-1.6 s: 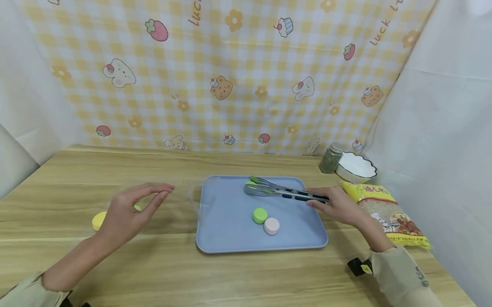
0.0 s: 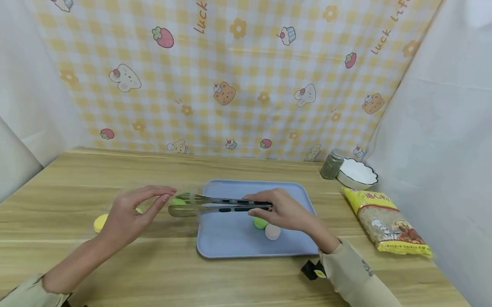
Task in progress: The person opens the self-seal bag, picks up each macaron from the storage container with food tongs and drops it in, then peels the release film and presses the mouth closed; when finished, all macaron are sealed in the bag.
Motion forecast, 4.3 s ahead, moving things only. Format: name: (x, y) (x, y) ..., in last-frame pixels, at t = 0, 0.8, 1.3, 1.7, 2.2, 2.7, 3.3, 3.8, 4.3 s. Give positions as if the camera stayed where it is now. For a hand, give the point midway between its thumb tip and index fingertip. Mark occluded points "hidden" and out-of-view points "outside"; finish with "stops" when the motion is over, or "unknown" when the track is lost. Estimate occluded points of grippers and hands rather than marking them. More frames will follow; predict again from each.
metal food tongs: (220, 205) (192, 203) (187, 202) (184, 204) (198, 202) (269, 212) (306, 220) (302, 220) (302, 211)
green macaron: (178, 203) (152, 203) (145, 205) stops
green macaron: (260, 223) (260, 223) (260, 223) (260, 223) (260, 223) (260, 223) (260, 223) (261, 219) (257, 210)
right hand: (242, 208) (208, 206) (200, 206) (200, 207) (217, 207) (291, 216) (326, 225) (322, 226) (326, 220)

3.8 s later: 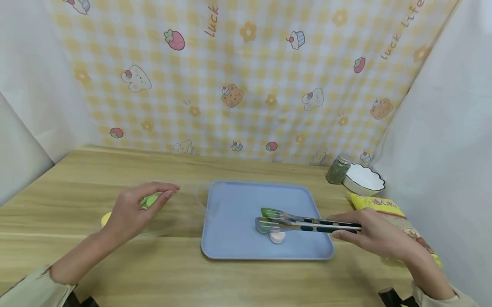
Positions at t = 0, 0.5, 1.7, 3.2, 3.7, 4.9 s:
metal food tongs: (307, 223) (308, 215) (258, 208) (195, 212) (189, 217) (184, 223)
green macaron: (266, 222) (262, 212) (214, 206) hidden hidden hidden
right hand: (327, 230) (331, 225) (281, 213) (208, 216) (202, 219) (199, 224)

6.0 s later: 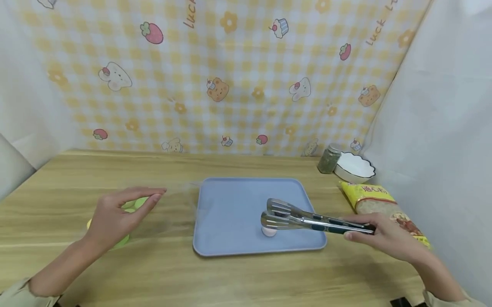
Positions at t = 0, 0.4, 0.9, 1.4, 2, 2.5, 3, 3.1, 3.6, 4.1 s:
metal food tongs: (317, 222) (318, 227) (321, 232) (317, 226) (305, 217) (271, 202) (244, 201) (241, 203) (208, 203) (190, 207)
pale pink macaron: (269, 229) (269, 229) (269, 229) (266, 220) (252, 214) (223, 202) (192, 204) (188, 206) (163, 209) hidden
right hand: (340, 230) (341, 235) (344, 238) (340, 234) (328, 222) (295, 206) (264, 205) (260, 205) (232, 203) (210, 206)

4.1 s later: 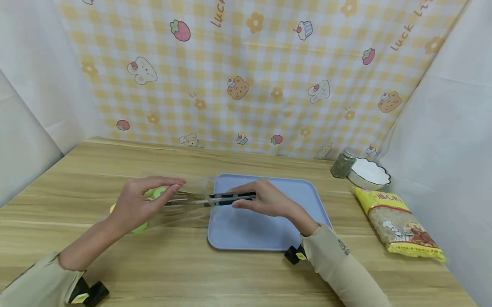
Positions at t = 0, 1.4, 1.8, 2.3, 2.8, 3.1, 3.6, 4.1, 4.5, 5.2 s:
metal food tongs: (208, 200) (206, 204) (300, 198) (366, 177) (360, 189) (358, 195) (353, 208) (355, 213) stops
left hand: (176, 187) (176, 187) (175, 187) (174, 186) (175, 187) (173, 185) (174, 186) (175, 186) (181, 190) (186, 211)
right hand: (226, 201) (228, 204) (316, 200) (382, 187) (372, 198) (371, 213) (363, 231) unknown

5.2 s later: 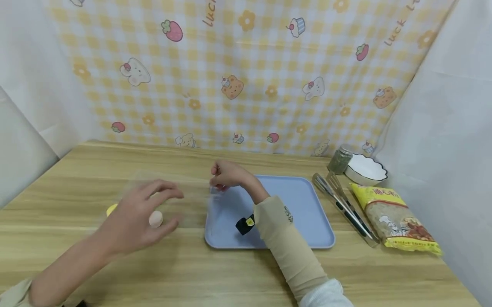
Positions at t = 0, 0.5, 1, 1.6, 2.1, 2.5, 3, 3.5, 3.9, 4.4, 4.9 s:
clear self-seal bag: (169, 203) (166, 203) (152, 183) (160, 223) (191, 215) (205, 204) (201, 204) (190, 215) stops
green macaron: (157, 193) (157, 193) (169, 206) (193, 244) (202, 244) (215, 237) (212, 240) stops
green macaron: (136, 227) (136, 227) (119, 226) (130, 280) (146, 266) (161, 251) (157, 252) (153, 253) (156, 251) stops
pale pink macaron: (155, 219) (148, 217) (140, 214) (160, 263) (171, 257) (184, 245) (181, 248) (178, 248) (180, 247) stops
yellow macaron: (111, 210) (111, 210) (131, 232) (149, 284) (161, 276) (173, 262) stops
left hand: (181, 212) (169, 226) (105, 183) (81, 215) (132, 182) (158, 164) (171, 156) (183, 173) (186, 183) (185, 182) (181, 179)
right hand: (208, 181) (208, 181) (209, 155) (234, 177) (251, 179) (264, 173) (249, 152) (173, 170) (184, 179) (183, 180) (181, 170)

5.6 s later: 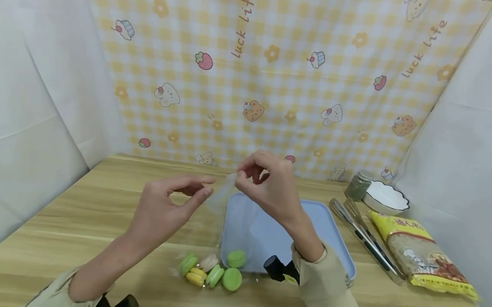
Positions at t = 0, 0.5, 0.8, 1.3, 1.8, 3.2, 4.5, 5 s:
clear release film strip: (224, 186) (242, 166) (255, 159) (279, 153) (307, 156) hidden hidden hidden
left hand: (210, 188) (196, 179) (187, 172) (184, 170) stops
right hand: (238, 173) (261, 161) (280, 154) (307, 149) (343, 150) (414, 230) (255, 186) (260, 191)

